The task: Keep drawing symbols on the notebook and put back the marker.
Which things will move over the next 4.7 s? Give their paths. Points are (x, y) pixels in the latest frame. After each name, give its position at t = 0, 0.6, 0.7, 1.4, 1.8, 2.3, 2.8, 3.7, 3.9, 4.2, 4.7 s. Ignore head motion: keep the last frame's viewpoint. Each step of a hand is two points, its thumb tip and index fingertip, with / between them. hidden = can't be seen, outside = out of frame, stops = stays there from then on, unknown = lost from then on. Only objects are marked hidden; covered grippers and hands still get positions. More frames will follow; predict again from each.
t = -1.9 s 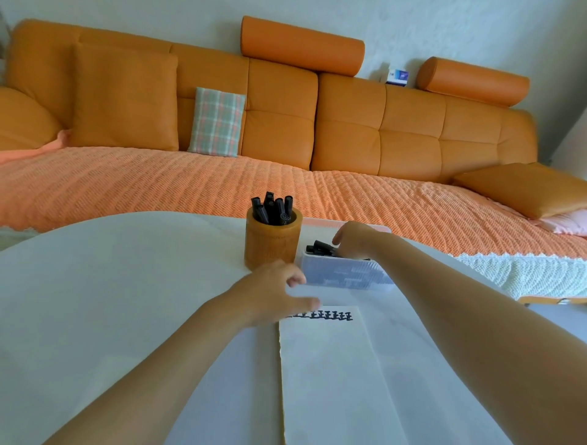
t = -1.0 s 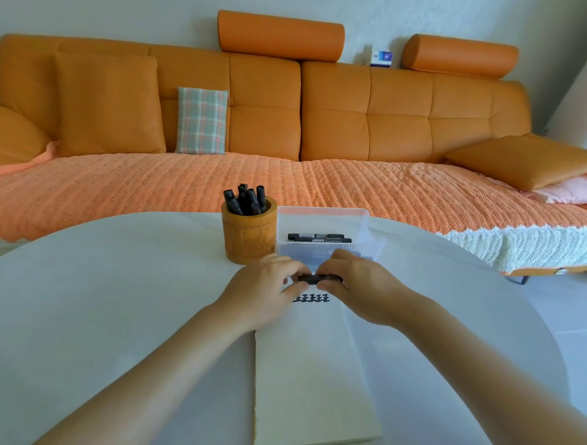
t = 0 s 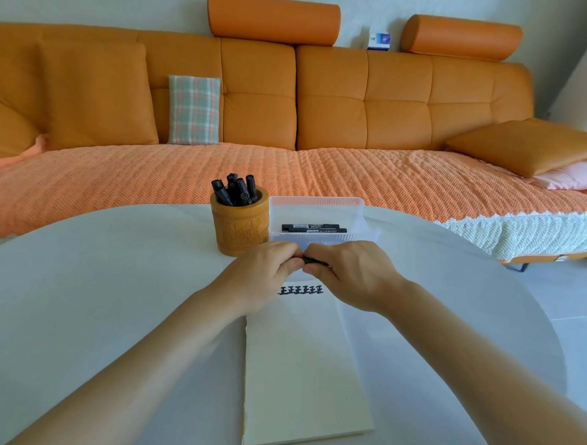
black marker: (312, 261) (344, 268) (350, 271) (366, 276) (363, 278) (367, 278) (366, 280) (364, 250) (341, 261) (321, 256) (310, 268)
black marker cap: (295, 273) (291, 284) (292, 290) hidden hidden hidden hidden (295, 301) (293, 298) (280, 260) (283, 263)
left hand: (303, 258)/(302, 266) (296, 283)/(291, 282) (304, 290)/(297, 281) (329, 306)/(324, 277) (329, 305)/(324, 277) (330, 306)/(325, 277) (330, 306)/(325, 277) (305, 308)/(299, 287) (301, 303)/(298, 293) (286, 266)/(285, 262) (288, 268)/(289, 262)
right hand: (306, 261)/(308, 265) (352, 262)/(325, 257) (352, 276)/(327, 255) (335, 280)/(346, 284) (332, 282)/(345, 285) (334, 283)/(349, 286) (332, 286)/(347, 288) (355, 252)/(335, 233) (355, 258)/(325, 248) (334, 266)/(327, 252) (321, 271)/(313, 264)

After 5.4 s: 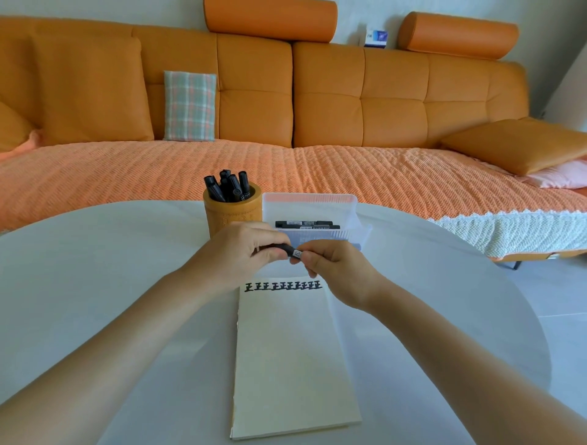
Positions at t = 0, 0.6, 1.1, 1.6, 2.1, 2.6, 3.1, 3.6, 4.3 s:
black marker: (293, 252) (273, 151) (245, 180) (253, 182) hidden hidden hidden hidden hidden
black marker: hidden hidden hidden (294, 220) (286, 222) (281, 225) (272, 217) (264, 271) (253, 266)
black marker cap: (283, 249) (285, 130) hidden hidden hidden hidden hidden hidden hidden
black marker cap: hidden hidden hidden hidden (279, 222) (275, 225) (260, 215) (248, 267) hidden
left hand: (286, 252)/(292, 250) (229, 195)/(207, 165) (219, 179)/(216, 155) (232, 184)/(223, 156) (261, 295)/(257, 272) (265, 307)/(263, 279) (259, 251)/(253, 229) (246, 270)/(251, 266) (252, 261)/(253, 265)
right hand: (303, 251)/(292, 263) (273, 151)/(269, 144) (240, 154)/(250, 185) (265, 166)/(264, 178) (300, 224)/(303, 229) (283, 222)/(305, 234) (282, 211)/(300, 227) (261, 271)/(263, 271) (256, 263)/(263, 263)

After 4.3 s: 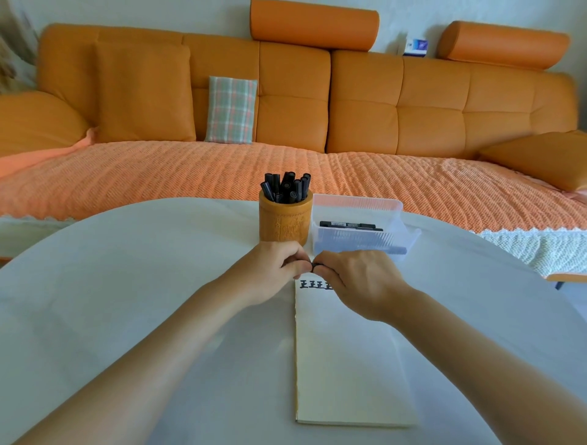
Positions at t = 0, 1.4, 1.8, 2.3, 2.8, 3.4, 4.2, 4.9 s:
black marker: (313, 267) (340, 287) (334, 288) (337, 292) (336, 289) (342, 288) (329, 248) (319, 270)
black marker cap: hidden (282, 282) (281, 282) (282, 282) (281, 283) (281, 282) (280, 258) (295, 266)
left hand: (310, 262)/(309, 266) (306, 305)/(306, 271) (307, 306)/(305, 272) (308, 306)/(306, 271) (307, 307)/(305, 271) (307, 307)/(305, 272) (276, 262)/(280, 255) (293, 268)/(298, 262)
right hand: (318, 264)/(317, 265) (311, 288)/(322, 290) (307, 289)/(316, 292) (311, 295)/(323, 296) (310, 293)/(320, 296) (313, 292)/(324, 294) (341, 256)/(332, 253) (327, 268)/(313, 259)

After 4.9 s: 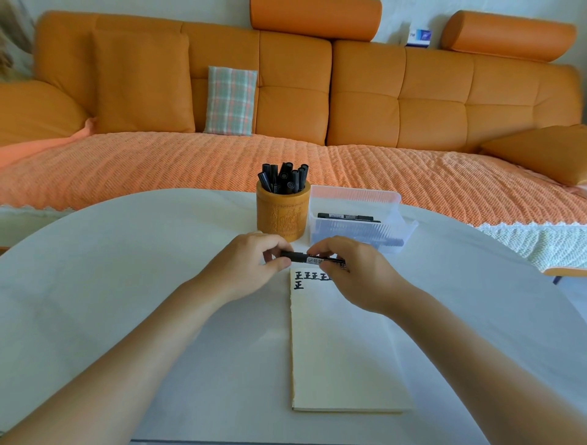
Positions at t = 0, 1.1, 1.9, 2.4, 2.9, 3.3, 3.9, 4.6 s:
black marker: (314, 260) (335, 173) (296, 170) (299, 174) hidden hidden hidden hidden
black marker: hidden hidden hidden (334, 214) (331, 217) (335, 194) (324, 266) (318, 264)
black marker cap: (291, 256) (345, 149) hidden hidden hidden hidden hidden hidden
black marker cap: hidden hidden hidden hidden (324, 216) (325, 191) (310, 265) (307, 262)
left hand: (288, 258)/(294, 252) (292, 182)/(279, 148) (295, 177)/(277, 142) (289, 181)/(273, 147) (312, 292)/(306, 265) (314, 304)/(312, 262) (312, 269)/(314, 263) (312, 263)/(312, 263)
right hand: (323, 258)/(309, 249) (338, 166)/(334, 161) (302, 157)/(295, 171) (332, 183)/(322, 189) (354, 217)/(347, 223) (344, 189)/(336, 199) (323, 266)/(320, 273) (318, 264)/(319, 268)

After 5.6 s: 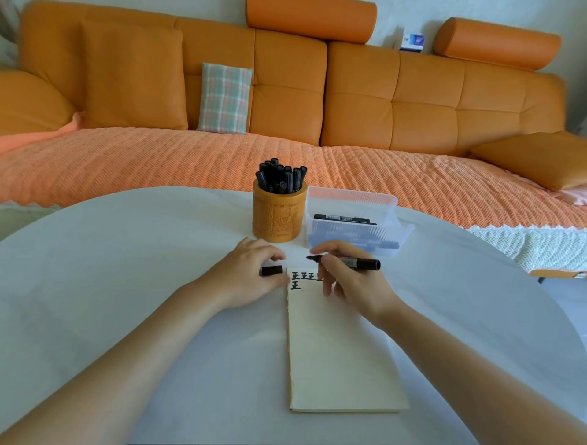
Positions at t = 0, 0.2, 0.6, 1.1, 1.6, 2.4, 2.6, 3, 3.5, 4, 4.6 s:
black marker: (347, 262) (343, 272) (341, 276) (337, 280) (341, 279) (347, 274) (347, 267) (344, 255) (325, 261) (316, 263) (309, 248)
black marker cap: (271, 270) (275, 271) (274, 275) (274, 274) (275, 274) (273, 274) (272, 272) (273, 269) (284, 255) (296, 260) (298, 243)
left hand: (291, 274)/(287, 253) (303, 298)/(299, 258) (303, 299)/(298, 263) (302, 298)/(298, 262) (302, 298)/(298, 263) (302, 298)/(297, 263) (295, 276)/(294, 252) (274, 270)/(270, 265) (282, 258)/(283, 252) (291, 258)/(300, 269) (300, 243)/(304, 242)
right hand: (323, 257)/(313, 254) (318, 273)/(322, 272) (314, 277)/(324, 281) (314, 279)/(323, 283) (314, 279)/(324, 283) (320, 273)/(327, 274) (331, 263)/(316, 250) (342, 249)/(331, 247) (329, 262)/(319, 252) (315, 269)/(309, 259) (316, 251)/(306, 259)

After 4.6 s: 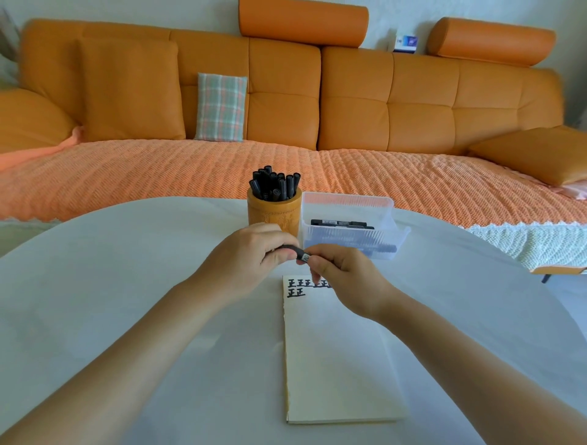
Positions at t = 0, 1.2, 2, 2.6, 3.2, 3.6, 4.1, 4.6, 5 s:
black marker: (303, 255) (289, 177) (292, 183) stops
black marker: hidden (322, 222) (322, 222) (321, 223) (328, 205) (324, 264) (314, 266) (330, 261) (337, 266)
black marker cap: (292, 250) (293, 165) hidden hidden hidden hidden hidden hidden hidden
black marker cap: hidden hidden hidden (316, 222) (315, 202) (310, 263) (299, 260) (289, 257) (270, 269)
left hand: (294, 250)/(298, 249) (280, 183)/(263, 153) (259, 195)/(232, 185) (310, 315)/(305, 266) (305, 278)/(300, 244) (308, 263)/(315, 257) (309, 267)/(311, 266) (290, 258)/(291, 254) (272, 266)/(280, 262)
right hand: (310, 257)/(300, 266) (297, 178)/(288, 168) (334, 210)/(326, 219) (337, 219)/(335, 227) (330, 200)/(330, 211) (320, 265)/(317, 263) (310, 266)/(323, 274) (347, 263)/(333, 252) (336, 270)/(317, 245)

